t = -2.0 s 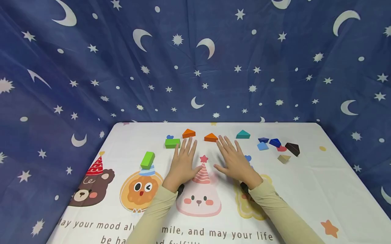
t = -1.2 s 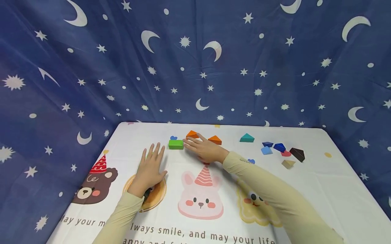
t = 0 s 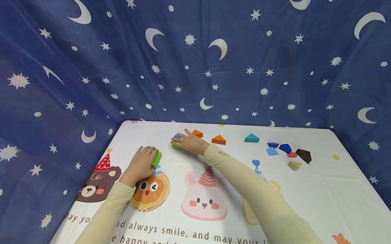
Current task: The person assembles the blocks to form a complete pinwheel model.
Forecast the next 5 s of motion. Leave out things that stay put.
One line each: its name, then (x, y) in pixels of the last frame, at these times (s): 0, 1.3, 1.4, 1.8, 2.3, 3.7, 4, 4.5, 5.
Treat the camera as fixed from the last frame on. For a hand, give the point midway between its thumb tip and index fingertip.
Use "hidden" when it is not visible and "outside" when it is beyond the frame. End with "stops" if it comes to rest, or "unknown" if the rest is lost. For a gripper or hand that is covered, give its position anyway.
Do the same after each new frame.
green rectangular block: (156, 160) (184, 170) (187, 171) (198, 171) (212, 174) (223, 176) (223, 177) (224, 179) (223, 184)
green rectangular block: (177, 145) (205, 161) (208, 161) (220, 161) (224, 160) (223, 160) (223, 160) (223, 161) (222, 166)
left hand: (154, 158) (184, 168) (187, 169) (198, 170) (213, 174) (218, 177) (218, 177) (219, 179) (218, 184)
right hand: (178, 143) (203, 156) (207, 157) (219, 159) (223, 159) (223, 161) (223, 161) (223, 163) (222, 167)

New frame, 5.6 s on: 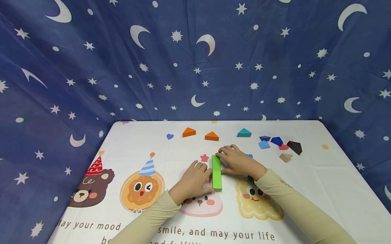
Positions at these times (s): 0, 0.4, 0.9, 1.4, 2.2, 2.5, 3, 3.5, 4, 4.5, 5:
light blue triangular block: (264, 144) (264, 144) (264, 144) (264, 144) (263, 145) (263, 145) (259, 145) (249, 149) (248, 149) (249, 150) (245, 150)
right hand: (217, 164) (217, 164) (232, 146) (244, 135) (263, 144) (264, 144) (260, 145) (250, 147) (249, 146) (250, 147) (245, 151)

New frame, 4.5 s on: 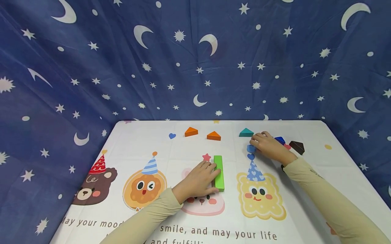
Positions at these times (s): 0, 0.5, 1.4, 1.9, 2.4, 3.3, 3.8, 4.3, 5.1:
light blue triangular block: (251, 149) (247, 150) (243, 153) (237, 151) (235, 151) (232, 151) (225, 152) (219, 153) (217, 153)
right hand: (252, 147) (247, 151) (241, 150) (235, 151) (235, 152) (232, 152) (223, 153) (218, 155) (216, 154)

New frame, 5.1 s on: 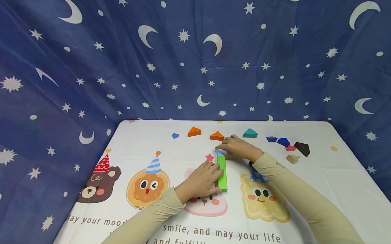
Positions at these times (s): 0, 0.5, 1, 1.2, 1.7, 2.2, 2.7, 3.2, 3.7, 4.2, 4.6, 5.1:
orange triangular block: (218, 136) (218, 136) (218, 136) (217, 137) (218, 139) (224, 146) (224, 146) (222, 150) stops
right hand: (219, 155) (220, 155) (222, 142) (218, 139) (218, 138) (222, 142) (225, 144) (221, 147) (221, 149) (220, 150) stops

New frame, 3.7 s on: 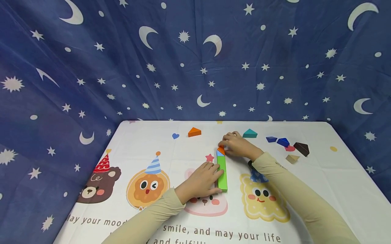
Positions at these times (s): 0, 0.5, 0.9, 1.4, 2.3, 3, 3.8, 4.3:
right hand: (221, 149) (220, 150) (219, 152) (219, 152) (219, 152) (228, 146) (261, 141) (274, 142)

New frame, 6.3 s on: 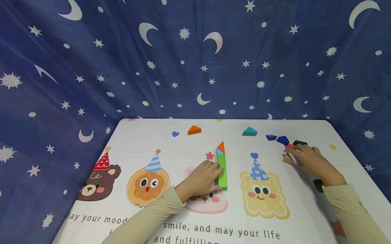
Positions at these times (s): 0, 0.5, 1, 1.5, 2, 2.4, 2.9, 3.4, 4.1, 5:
orange triangular block: (221, 146) (221, 146) (221, 146) (221, 146) (221, 146) (221, 146) (221, 146) (222, 148) (229, 148) (227, 149)
tan wooden triangular block: (288, 159) (282, 158) (282, 157) (263, 149) (240, 141) (228, 140) (230, 137) stops
right hand: (290, 158) (281, 159) (281, 158) (263, 150) (241, 140) (229, 142) (229, 134) (223, 148) (236, 152) (232, 151)

